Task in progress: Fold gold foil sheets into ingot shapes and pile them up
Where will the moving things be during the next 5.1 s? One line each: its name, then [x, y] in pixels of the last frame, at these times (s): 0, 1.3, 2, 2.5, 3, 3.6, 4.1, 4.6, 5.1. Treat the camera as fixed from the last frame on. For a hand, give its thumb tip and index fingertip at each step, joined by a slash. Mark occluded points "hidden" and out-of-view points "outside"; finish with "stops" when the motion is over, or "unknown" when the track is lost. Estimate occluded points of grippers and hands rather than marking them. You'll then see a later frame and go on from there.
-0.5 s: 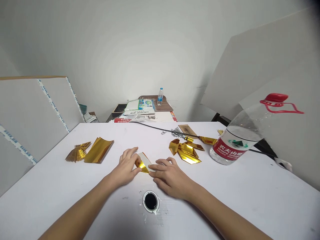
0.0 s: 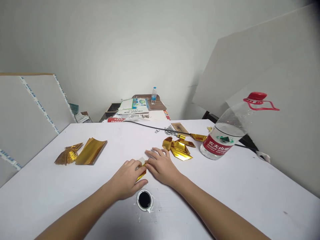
gold foil sheet: [142, 171] [141, 169] [140, 170] [141, 165] [141, 162] stops
left hand: [144, 180]/[145, 175] [137, 176]/[144, 169] [131, 180]/[144, 169] [134, 178]/[142, 171] [142, 176]/[147, 172] [139, 174]/[141, 175] [139, 173]/[139, 176] [137, 170]/[136, 177] [136, 170]/[135, 175]
right hand: [147, 165]/[146, 166] [146, 167]/[143, 165] [142, 189]/[141, 167] [143, 176]/[141, 174] [144, 174]/[143, 175] [145, 173]/[143, 173] [144, 172]/[143, 173] [144, 169]/[144, 171] [145, 169]/[141, 171]

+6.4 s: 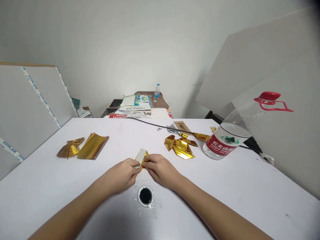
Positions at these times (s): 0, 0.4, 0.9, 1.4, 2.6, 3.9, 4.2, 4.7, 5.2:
left hand: [134, 172]/[136, 179] [135, 174]/[138, 177] [133, 174]/[141, 175] [131, 174]/[138, 178] [142, 175]/[141, 169] [137, 163]/[132, 168] [137, 164]/[132, 168] [135, 168]/[142, 170] [136, 170]/[141, 172]
right hand: [147, 167]/[140, 166] [148, 169]/[141, 169] [149, 178]/[142, 171] [149, 170]/[148, 174] [148, 172]/[147, 168] [149, 164]/[151, 165] [150, 164]/[150, 165] [155, 168]/[145, 169] [157, 170]/[148, 172]

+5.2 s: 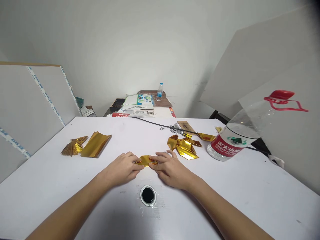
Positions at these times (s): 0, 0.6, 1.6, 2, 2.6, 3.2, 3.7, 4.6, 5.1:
left hand: [138, 169]/[144, 172] [140, 173]/[144, 169] [137, 169]/[136, 172] [133, 169]/[133, 174] [138, 169]/[140, 168] [144, 167]/[144, 170] [140, 174]/[149, 175] [140, 174]/[146, 178] [140, 175]/[144, 179]
right hand: [159, 169]/[150, 172] [159, 169]/[147, 169] [156, 170]/[149, 170] [159, 167]/[161, 171] [157, 168]/[161, 170] [148, 167]/[145, 167] [150, 170]/[147, 171] stops

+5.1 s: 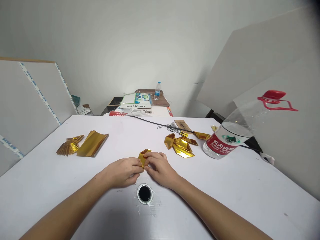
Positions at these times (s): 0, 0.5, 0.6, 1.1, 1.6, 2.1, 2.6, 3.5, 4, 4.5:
gold foil sheet: [144, 158] [144, 158] [144, 158] [144, 159] [146, 164] [143, 167] [144, 168] [146, 175] [144, 176] [145, 178]
left hand: [138, 173]/[141, 177] [139, 172]/[143, 176] [138, 172]/[143, 176] [139, 173]/[144, 173] [141, 170]/[145, 167] [141, 155]/[141, 152] [147, 158]/[142, 158] [145, 157]/[144, 163] [147, 161]/[143, 164] [145, 161]/[143, 166]
right hand: [146, 167]/[145, 167] [146, 167]/[144, 166] [147, 167]/[145, 165] [152, 157]/[150, 151] [150, 159]/[147, 153] [149, 158]/[149, 146] [143, 160]/[147, 162] [149, 161]/[145, 162] [145, 160]/[146, 165] [144, 163]/[147, 167]

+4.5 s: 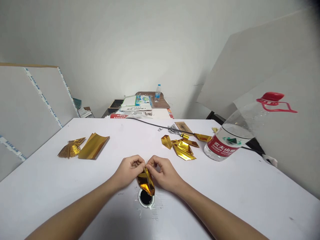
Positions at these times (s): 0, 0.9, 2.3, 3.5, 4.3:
gold foil sheet: [146, 181] [145, 157] [147, 164] [150, 163] [148, 166]
left hand: [146, 164]/[144, 169] [138, 152]/[133, 154] [143, 161]/[139, 160] [151, 182]/[151, 161] [143, 195]/[145, 165]
right hand: [145, 165]/[148, 170] [153, 155]/[154, 155] [154, 160]/[155, 161] [157, 161]/[153, 161] [157, 191]/[151, 166]

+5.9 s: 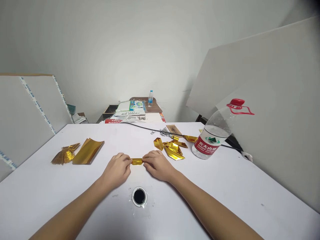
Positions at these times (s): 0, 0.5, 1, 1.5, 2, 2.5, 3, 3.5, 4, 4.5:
gold foil sheet: [137, 161] [137, 163] [136, 163] [137, 163] [136, 163] [136, 163] [138, 168] [138, 168] [138, 168] [138, 162]
left hand: [128, 164]/[134, 163] [124, 168]/[132, 167] [126, 170]/[135, 164] [130, 168]/[136, 163] [123, 166]/[132, 163] [124, 168]/[130, 165] [129, 169]/[133, 168] [132, 169]/[131, 171] [130, 168]/[133, 165] [133, 161]/[130, 159]
right hand: [145, 164]/[141, 163] [144, 167]/[143, 167] [142, 171]/[139, 162] [140, 169]/[138, 163] [146, 164]/[141, 161] [144, 168]/[141, 161] [140, 176]/[137, 166] [146, 165]/[145, 167] [146, 164]/[146, 166] [147, 160]/[145, 158]

